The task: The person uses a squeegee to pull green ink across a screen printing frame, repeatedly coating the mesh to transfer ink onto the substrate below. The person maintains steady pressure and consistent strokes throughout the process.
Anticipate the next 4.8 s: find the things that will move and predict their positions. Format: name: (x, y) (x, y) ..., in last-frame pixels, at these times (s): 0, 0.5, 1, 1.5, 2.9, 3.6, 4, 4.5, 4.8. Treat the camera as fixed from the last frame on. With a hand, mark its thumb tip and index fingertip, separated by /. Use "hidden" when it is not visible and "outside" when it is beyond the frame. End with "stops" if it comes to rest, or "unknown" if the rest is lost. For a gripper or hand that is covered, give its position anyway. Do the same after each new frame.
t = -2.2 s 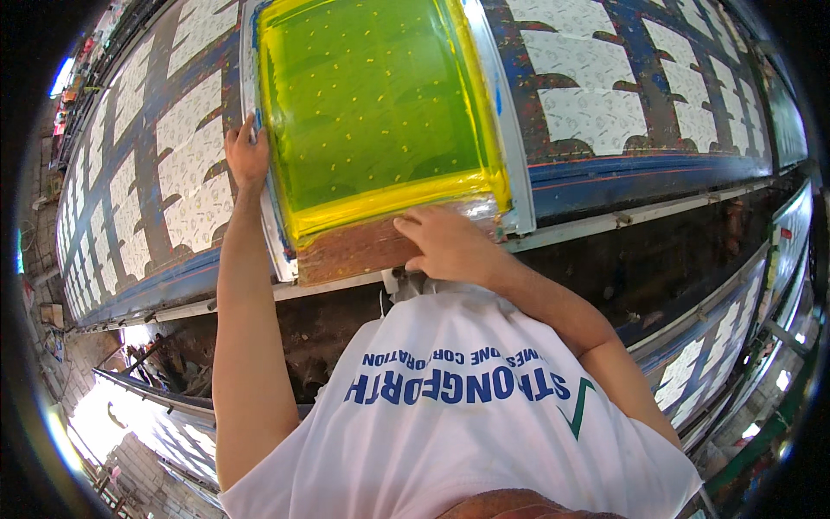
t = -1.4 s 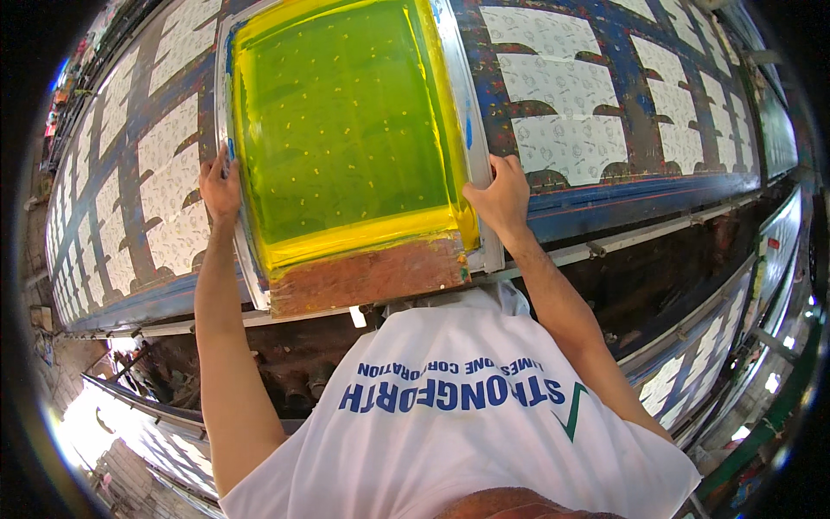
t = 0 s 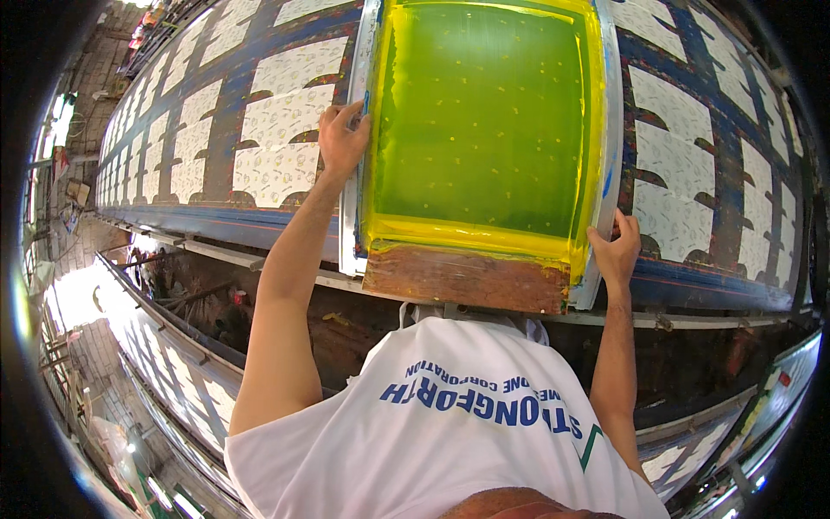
aluminium screen printing frame with green mesh: (485, 123) (480, 133) (485, 138) (481, 130) (481, 145) (485, 140) (490, 135) (479, 140) (472, 139)
wooden squeegee: (467, 278) (465, 278) (466, 264) (477, 224) (494, 54) (478, 238) (475, 255) (468, 278) (453, 271)
left hand: (366, 118)/(361, 103) (370, 119)/(366, 105) (378, 116)/(374, 101) (378, 112)/(379, 101) (362, 118)/(357, 112) (383, 110)/(375, 89) (378, 108)/(374, 88) (363, 111)/(360, 93) (361, 112)/(355, 95)
right hand: (594, 228)/(611, 209) (569, 246)/(591, 214) (500, 287)/(481, 259) (494, 242)/(488, 212) (507, 60)/(506, 53) (494, 250)/(490, 234) (495, 270)/(486, 250) (479, 301)/(474, 271) (565, 238)/(580, 210)

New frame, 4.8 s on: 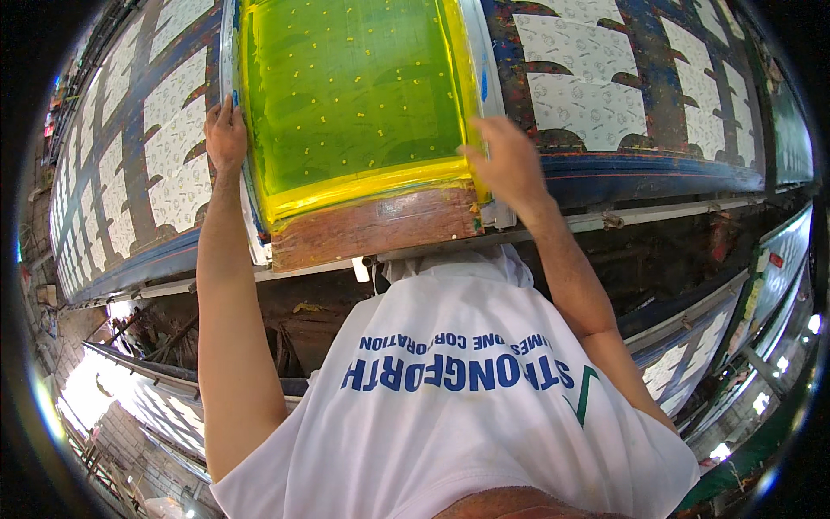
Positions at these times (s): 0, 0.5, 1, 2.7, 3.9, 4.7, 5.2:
aluminium screen printing frame with green mesh: (353, 91) (357, 82) (383, 65) (560, 78) (573, 63) (563, 62) (564, 76)
wooden squeegee: (373, 226) (376, 228) (396, 227) (601, 201) (573, 40) outside (565, 29)
left hand: (237, 109)/(229, 95) (237, 110)/(228, 97) (241, 97)/(233, 84) (460, 52)/(445, 34) (466, 42)/(457, 34) (456, 51)/(448, 49) (454, 41)/(447, 34)
right hand: (459, 157)/(469, 123) (485, 136)/(507, 109) (521, 122)/(539, 98) (627, 212)/(621, 185) (586, 51)/(581, 39) outside (585, 37)/(575, 28)

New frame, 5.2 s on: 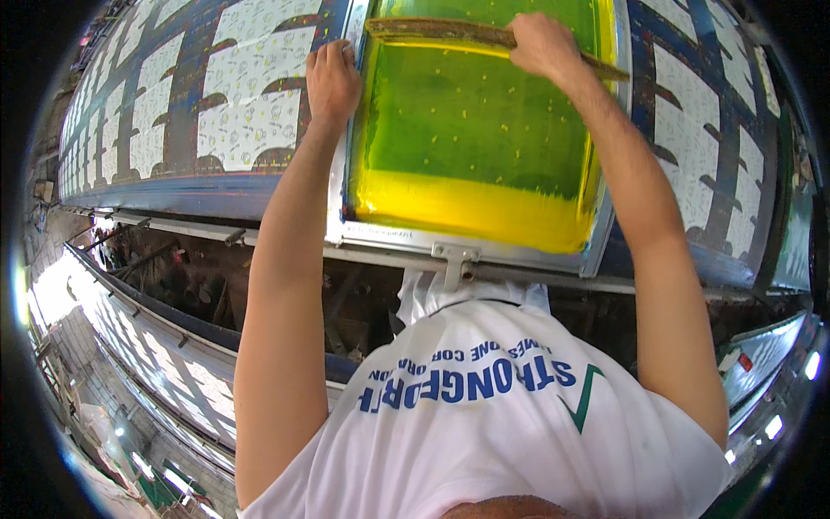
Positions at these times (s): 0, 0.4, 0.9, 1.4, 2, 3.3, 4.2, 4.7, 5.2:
aluminium screen printing frame with green mesh: (482, 93) (487, 94) (493, 84) (486, 89) (491, 99) (663, 139) (673, 153) (660, 151) (671, 154)
wooden squeegee: (499, 39) (481, 201) (479, 218) (475, 246) (463, 244) (633, 259) (643, 267) (656, 269) (659, 245)
left hand: (349, 51)/(347, 43) (368, 49)/(359, 36) (368, 50)/(360, 34) (351, 52)/(345, 37) (340, 55)/(332, 42) (563, 73)/(561, 56) (594, 99)/(598, 82) (601, 98)/(601, 80) (603, 96)/(603, 71)
right hand: (522, 51)/(515, 40) (502, 207)/(499, 191) (505, 229)/(502, 216) (495, 268)/(482, 230) (586, 184)/(611, 168) (700, 212)/(709, 201) (701, 222)/(712, 211) (669, 284)/(671, 263) (670, 258)/(671, 236)

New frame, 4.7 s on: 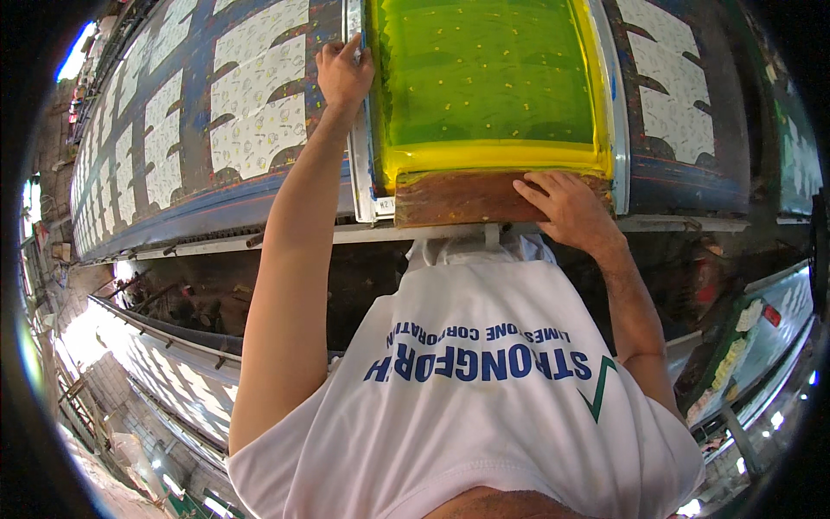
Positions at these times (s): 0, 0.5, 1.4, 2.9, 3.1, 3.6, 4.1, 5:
aluminium screen printing frame with green mesh: (485, 62) (481, 55) (477, 61) (487, 62) (485, 60) (476, 67) (493, 61) (553, 44)
wooden squeegee: (501, 197) (505, 168) outside (505, 152) (503, 173) (509, 198) (496, 201) (553, 200)
left hand: (366, 50)/(360, 35) (360, 48)/(344, 29) (345, 64)/(352, 47) (370, 45)/(359, 33) (369, 48)/(357, 36) (350, 55)/(342, 43) (345, 58)/(337, 46) (376, 35)/(370, 21)
right hand: (538, 214)/(522, 183) (534, 180)/(515, 150) outside (528, 160)/(518, 147) (526, 180)/(514, 165) (511, 215)/(496, 185) (600, 131)/(615, 112) (657, 127)/(667, 106)

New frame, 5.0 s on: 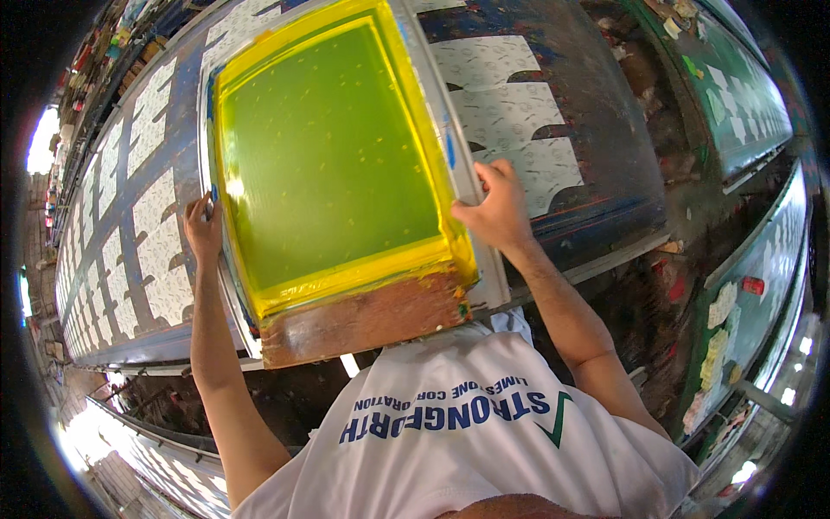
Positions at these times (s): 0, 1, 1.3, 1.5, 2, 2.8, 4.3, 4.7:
aluminium screen printing frame with green mesh: (332, 166) (494, 132) (496, 135) (488, 145) (494, 151) (485, 141) stops
wooden squeegee: (363, 320) (528, 268) (534, 264) (536, 265) (535, 251) (460, 50) (524, 234) (527, 235)
left hand: (217, 204)/(210, 193) (362, 151)/(350, 138) (371, 152)/(360, 138) (376, 148)/(365, 135) (383, 140)/(375, 132) (365, 151)/(363, 147) (368, 140)/(359, 138) (368, 142)/(360, 138)
right hand: (462, 202)/(476, 167) (592, 178)/(600, 153) (588, 205)/(596, 172) (567, 282)/(554, 252) (563, 253)/(541, 234) (467, 59)/(467, 52) (547, 236)/(526, 223) (546, 238)/(529, 227)

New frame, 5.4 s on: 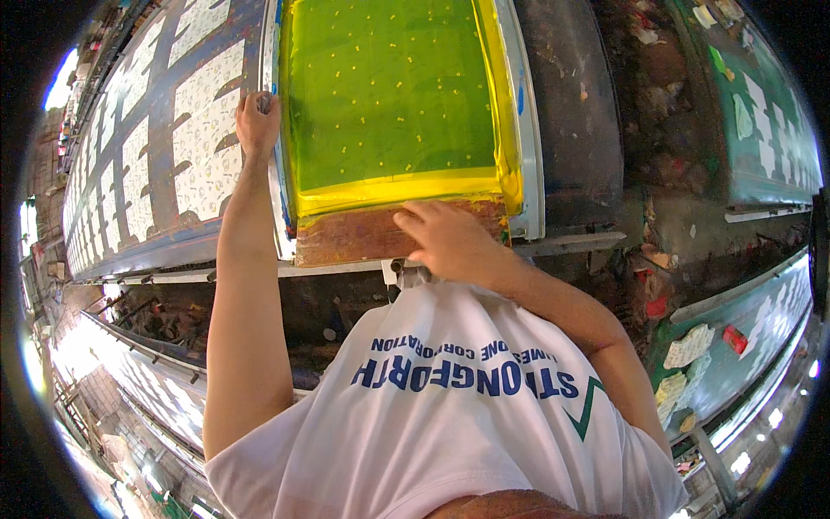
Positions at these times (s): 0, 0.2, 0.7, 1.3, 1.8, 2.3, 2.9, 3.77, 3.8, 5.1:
aluminium screen printing frame with green mesh: (392, 93) (391, 90) (385, 83) (374, 88) (325, 160) (391, 373) (530, 419) (440, 396) (438, 395) (415, 383)
wooden squeegee: (399, 232) (402, 235) (401, 238) (396, 241) (446, 275) (531, 335) (594, 322) (432, 309) (429, 308) (424, 339)
left hand: (275, 98)/(264, 95) (274, 100)/(264, 96) (280, 105)/(267, 98) (260, 109)/(251, 101) (235, 248)/(220, 248) (375, 449)/(366, 458) (576, 439)/(575, 445) (518, 412)/(525, 418) (517, 411)/(524, 417) (503, 405)/(501, 410)
right hand: (418, 247)/(407, 214) (489, 185)/(496, 157) (530, 146)/(545, 128) (539, 129)/(554, 107) (519, 102)/(520, 73) (447, 191)/(420, 167) (484, 382)/(450, 389) (327, 389)/(313, 390) (323, 388)/(308, 388) (392, 330)/(411, 351)

